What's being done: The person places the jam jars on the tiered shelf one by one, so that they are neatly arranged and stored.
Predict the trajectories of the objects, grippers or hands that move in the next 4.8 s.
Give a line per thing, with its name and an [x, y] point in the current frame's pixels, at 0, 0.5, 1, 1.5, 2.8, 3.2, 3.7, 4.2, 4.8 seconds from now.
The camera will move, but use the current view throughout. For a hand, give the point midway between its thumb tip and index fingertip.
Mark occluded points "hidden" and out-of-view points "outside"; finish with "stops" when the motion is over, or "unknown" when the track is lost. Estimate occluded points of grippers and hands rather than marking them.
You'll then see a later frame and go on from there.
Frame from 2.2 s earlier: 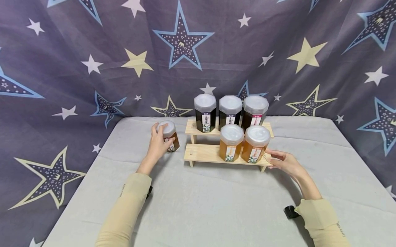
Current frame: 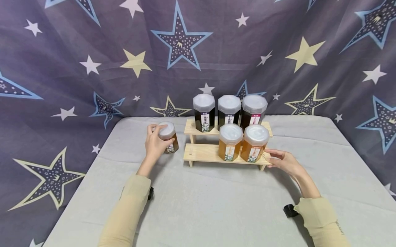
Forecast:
amber jam jar with a gray lid: [168, 138] [169, 138] [169, 137] [174, 138] [199, 141] [203, 142] stops
left hand: [164, 132] [165, 133] [165, 132] [171, 133] [196, 137] [201, 138] stops

